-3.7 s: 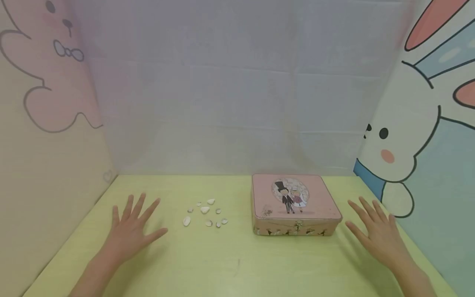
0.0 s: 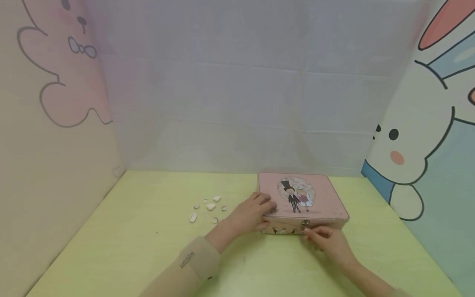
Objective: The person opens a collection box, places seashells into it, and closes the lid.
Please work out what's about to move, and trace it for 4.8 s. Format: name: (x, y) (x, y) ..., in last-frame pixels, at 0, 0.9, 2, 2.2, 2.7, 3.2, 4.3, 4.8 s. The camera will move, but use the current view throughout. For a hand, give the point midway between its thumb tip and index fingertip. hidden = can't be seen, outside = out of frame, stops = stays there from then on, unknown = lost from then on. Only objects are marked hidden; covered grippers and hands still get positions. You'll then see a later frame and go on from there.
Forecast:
left hand: (272, 215) (273, 214) (282, 209) (281, 208) (282, 207) (282, 207) (284, 199) (283, 198)
right hand: (305, 234) (343, 234) (337, 220) (337, 219) (337, 219) (339, 217) (345, 202) (346, 197)

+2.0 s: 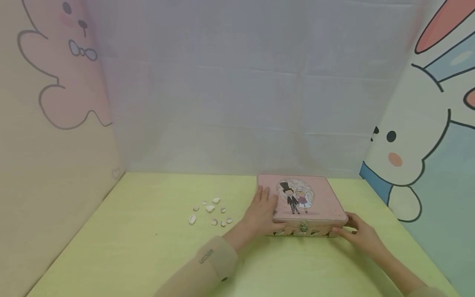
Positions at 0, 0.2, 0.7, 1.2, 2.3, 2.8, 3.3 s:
left hand: (281, 210) (281, 210) (281, 208) (281, 208) (283, 200) (282, 200) (263, 190)
right hand: (335, 221) (335, 220) (336, 220) (338, 218) (343, 203) (344, 198) (346, 192)

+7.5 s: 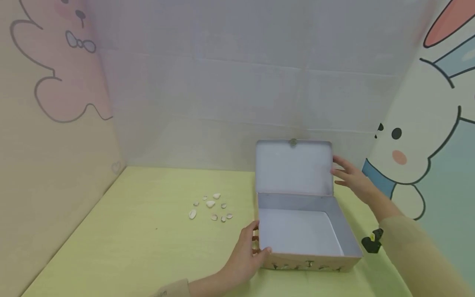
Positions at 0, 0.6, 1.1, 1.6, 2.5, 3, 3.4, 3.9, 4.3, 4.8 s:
left hand: (264, 235) (263, 234) (263, 235) (263, 234) (262, 234) (261, 234) (260, 233) (258, 232) (248, 226) (226, 216)
right hand: (331, 163) (323, 170) (321, 176) (318, 177) (329, 190) (327, 201) (326, 201) unknown

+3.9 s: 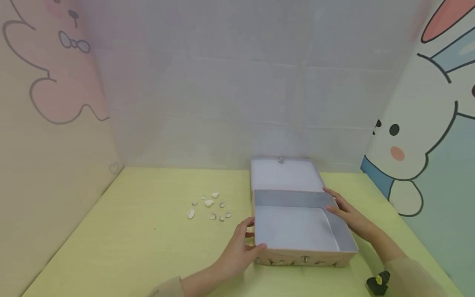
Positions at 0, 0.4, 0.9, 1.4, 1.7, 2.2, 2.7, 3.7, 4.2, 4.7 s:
small round seashell: (213, 217) (213, 217) (213, 217) (213, 217) (213, 217) (213, 219) (213, 219) (222, 212) (236, 209) (252, 210)
left hand: (259, 230) (249, 224) (225, 215) (214, 212) (214, 215) (212, 219) (213, 221) (222, 214) (235, 210) (251, 211)

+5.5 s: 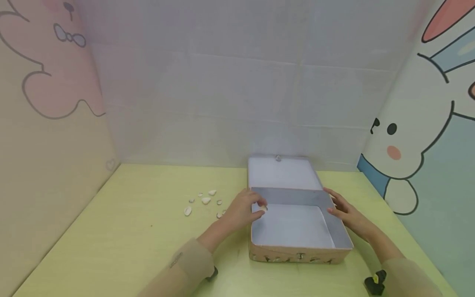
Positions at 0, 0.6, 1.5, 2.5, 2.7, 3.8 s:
small round seashell: (264, 209) (257, 224) stops
left hand: (264, 209) (258, 206) (234, 202) (196, 194) (191, 194) (187, 205)

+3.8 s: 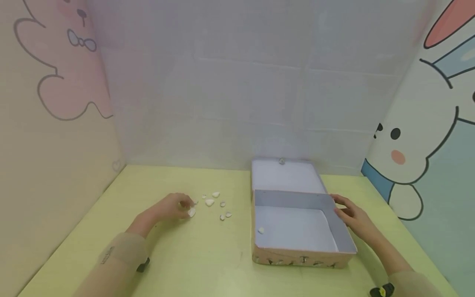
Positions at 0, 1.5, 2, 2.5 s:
larger oval white seashell: (191, 211) (206, 204) (218, 202) (238, 203)
left hand: (190, 211) (204, 206) (217, 204) (236, 205)

